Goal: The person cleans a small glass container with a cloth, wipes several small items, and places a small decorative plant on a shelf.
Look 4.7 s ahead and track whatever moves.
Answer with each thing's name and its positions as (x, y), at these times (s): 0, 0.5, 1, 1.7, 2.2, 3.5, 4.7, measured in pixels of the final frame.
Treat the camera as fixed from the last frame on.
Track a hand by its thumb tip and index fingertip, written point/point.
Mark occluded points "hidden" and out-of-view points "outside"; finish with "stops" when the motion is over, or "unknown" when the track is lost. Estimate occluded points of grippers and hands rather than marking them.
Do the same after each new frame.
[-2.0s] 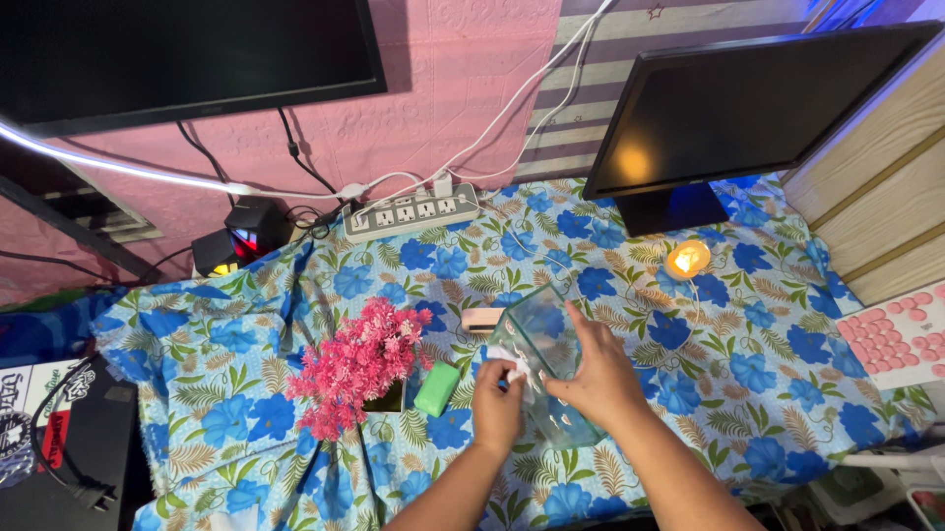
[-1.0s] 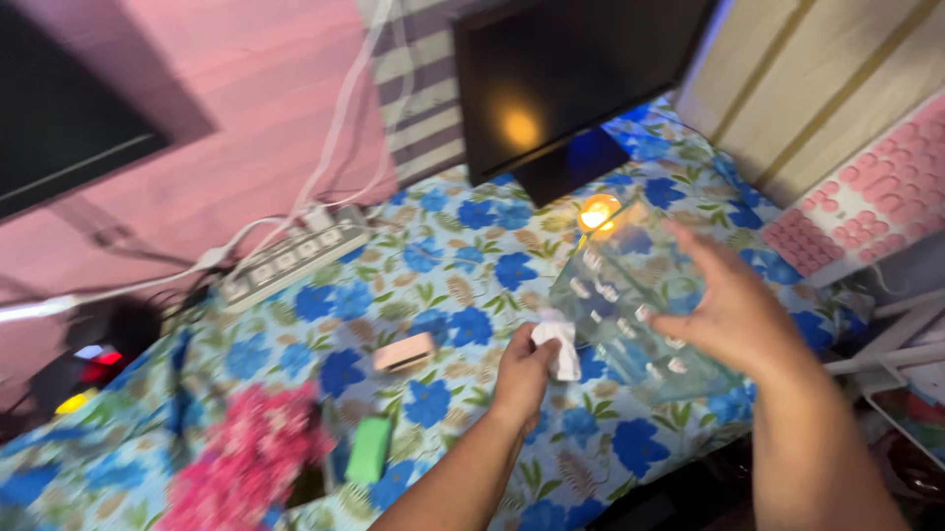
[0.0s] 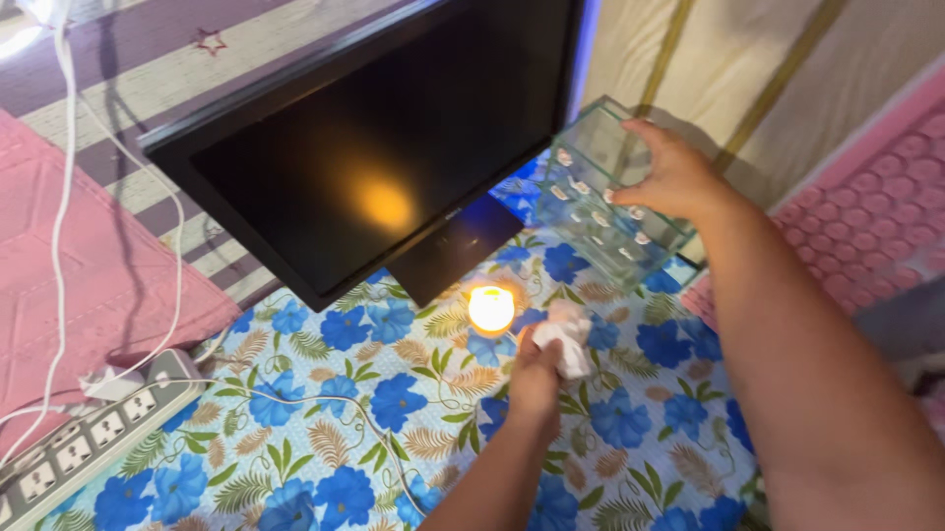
clear glass drawer box with stickers: (613, 196) (620, 191) (628, 190) (624, 190) (627, 180) (652, 177) (652, 177)
white wiping cloth: (564, 339) (577, 338) (578, 342) (589, 353) (586, 357) (574, 374) outside
left hand: (557, 342)/(556, 320) (569, 339)/(572, 318) (570, 343)/(573, 323) (577, 354)/(584, 339) (576, 360)/(582, 343) (566, 377)/(568, 357) outside
right hand: (615, 199)/(629, 122) (624, 192)/(631, 124) (644, 221)/(692, 143) (634, 219)/(661, 157) (636, 210)/(656, 153) (600, 282)/(616, 241) outside

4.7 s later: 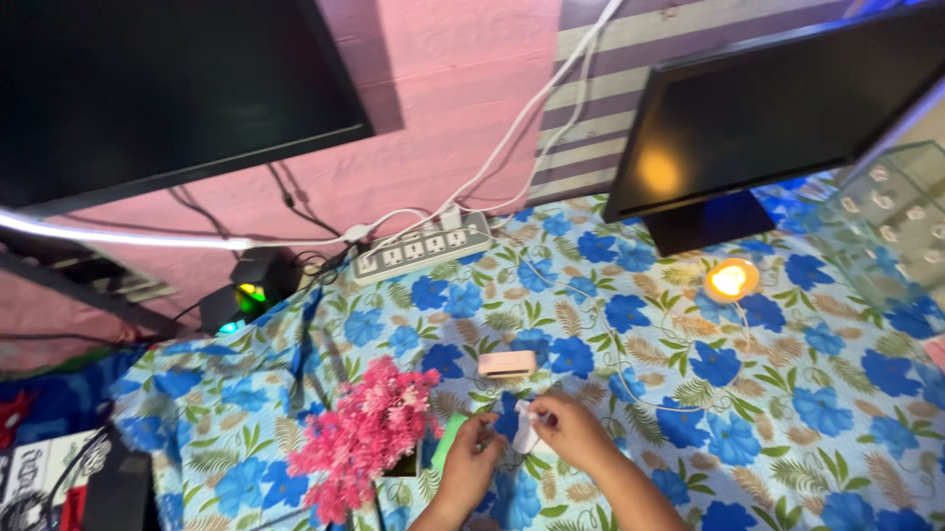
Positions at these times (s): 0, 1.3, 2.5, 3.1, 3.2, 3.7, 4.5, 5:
white wiping cloth: (526, 426) (543, 416) hidden hidden hidden hidden hidden hidden
round wooden lamp base with cord: (728, 285) (736, 279) (773, 216) (765, 211) (768, 210) (771, 206) outside outside
clear crystal ball: (734, 277) (740, 273) (777, 208) (770, 203) (773, 202) (775, 198) outside outside
left hand: (501, 443)/(493, 419) (647, 388)/(648, 373) (681, 347)/(682, 335) stops
right hand: (534, 425)/(532, 413) (709, 289)/(769, 255) (750, 223)/(796, 192) (752, 221)/(802, 185) (753, 220)/(805, 187) (750, 206)/(798, 180) (922, 142)/outside (914, 154)/outside

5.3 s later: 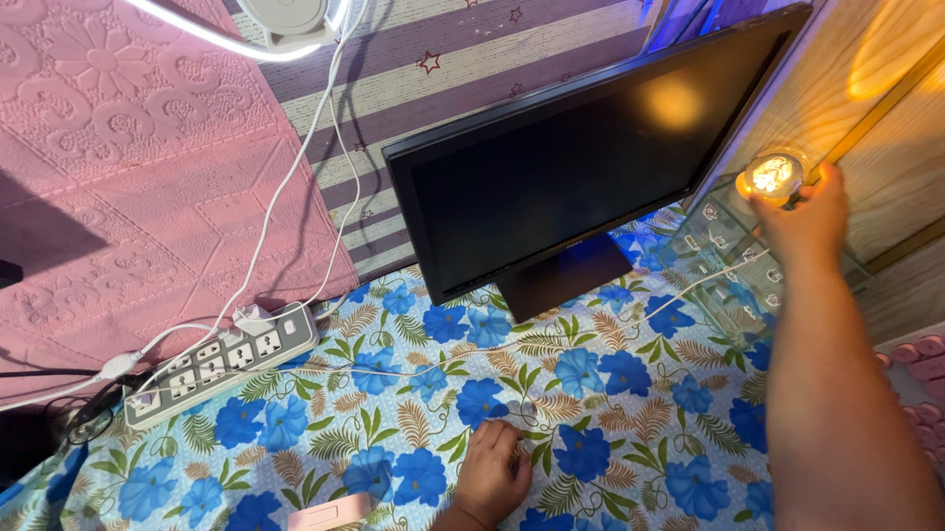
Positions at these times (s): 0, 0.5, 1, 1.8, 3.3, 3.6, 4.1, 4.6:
round wooden lamp base with cord: (765, 184) (769, 187) (771, 185) (768, 193) (786, 177) (774, 182) stops
clear crystal ball: (777, 173) (781, 174) (781, 176) (577, 339) (587, 350) (587, 342) (606, 336) (813, 187)
left hand: (525, 457)/(521, 438) (526, 461)/(522, 444) (523, 462)/(519, 447) (563, 331)/(568, 308) (574, 340)/(579, 319) (576, 333)/(579, 312) (583, 327)/(588, 326) (569, 340)/(579, 324)
right hand: (756, 199)/(828, 166) (780, 208)/(842, 170) (749, 196)/(807, 146) (791, 215)/(766, 168) (762, 178)/(817, 162) (744, 200)/(770, 180) (619, 375)/(613, 306) (782, 211)/(840, 180)

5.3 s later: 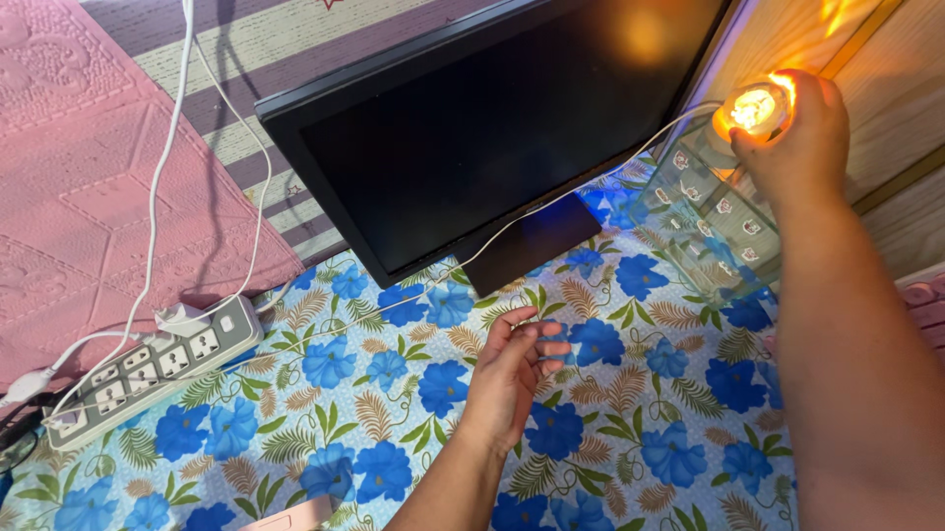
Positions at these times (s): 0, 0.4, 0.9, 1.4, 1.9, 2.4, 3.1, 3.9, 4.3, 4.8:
clear glass drawer box with stickers: (727, 209) (727, 209) (727, 209) (727, 209) (727, 209) (727, 209) (744, 212) (727, 196) (726, 189) (711, 191)
left hand: (529, 331)/(535, 312) (529, 330)/(537, 311) (529, 329)/(535, 312) (533, 332)/(539, 314) (535, 333)/(541, 314) (536, 346)/(543, 329) (591, 440)/(584, 413) (596, 442)/(587, 414) (597, 443)/(587, 416) (530, 415)/(525, 392)
right hand: (738, 137)/(778, 88) (728, 132)/(774, 80) (713, 137)/(820, 68) (735, 128)/(810, 79) (727, 126)/(804, 86) (771, 286)/(840, 275) (714, 287)/(760, 283) (703, 274)/(751, 266) (700, 267)/(749, 260) (650, 314)/(673, 301)

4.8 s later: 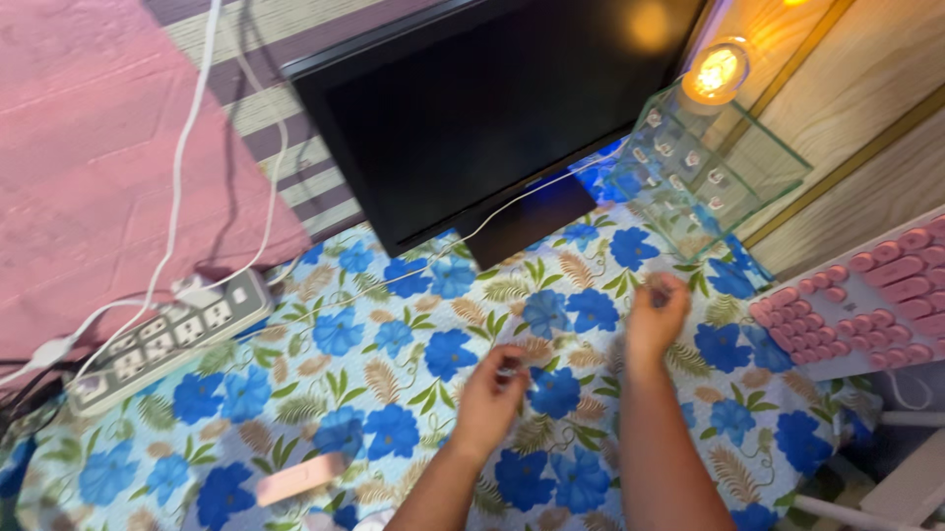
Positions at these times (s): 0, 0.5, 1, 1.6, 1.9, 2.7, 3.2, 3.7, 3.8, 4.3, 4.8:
left hand: (527, 377)/(522, 356) (353, 510)/(341, 481) outside outside outside outside outside outside outside outside unknown
right hand: (637, 287)/(659, 274) (367, 487)/(369, 465) outside outside outside outside outside outside outside outside unknown

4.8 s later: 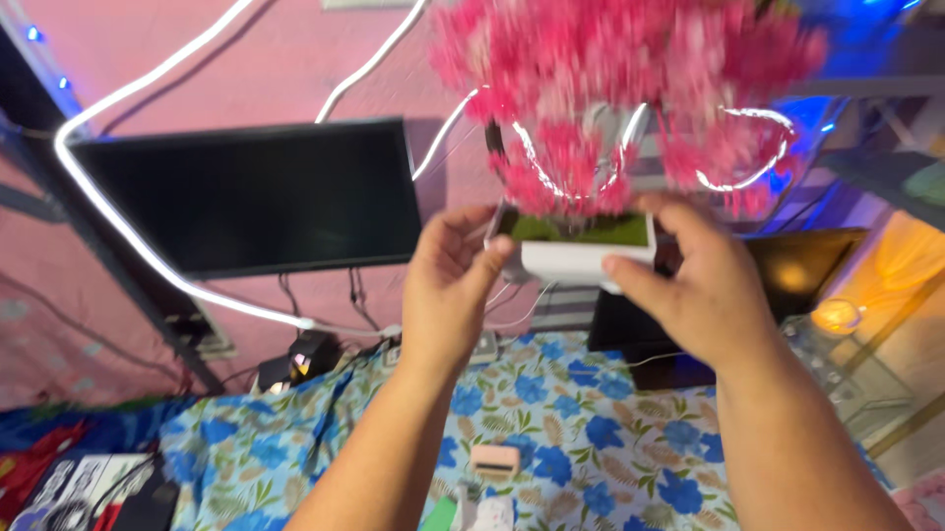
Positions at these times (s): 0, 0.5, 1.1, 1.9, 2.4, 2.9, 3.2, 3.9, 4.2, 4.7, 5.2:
white wiping cloth: (489, 515) (489, 515) (489, 515) (489, 515) (489, 515) (489, 515) (489, 515) (488, 523) (494, 492) outside outside
pink artificial plant in white pot: (591, 133) outside outside outside (662, 29) hidden hidden hidden hidden hidden hidden
small pink digital clock: (495, 460) (495, 460) (495, 460) (495, 460) (495, 460) (495, 460) (494, 466) (445, 481) (407, 515) outside outside
left hand: (504, 241)/(491, 213) (597, 9)/outside (627, 26)/outside (634, 29)/outside (631, 49)/outside (489, 431)/(477, 415) (474, 484)/(466, 464) (428, 490)/(428, 476) outside/(386, 516) outside outside
right hand: (605, 264)/(625, 201) (686, 22)/outside (644, 31)/outside (721, 13)/outside (731, 42)/(740, 30) (509, 431)/(507, 417) (515, 480)/(511, 446) (494, 515)/(501, 489) (486, 507)/(491, 504) outside outside

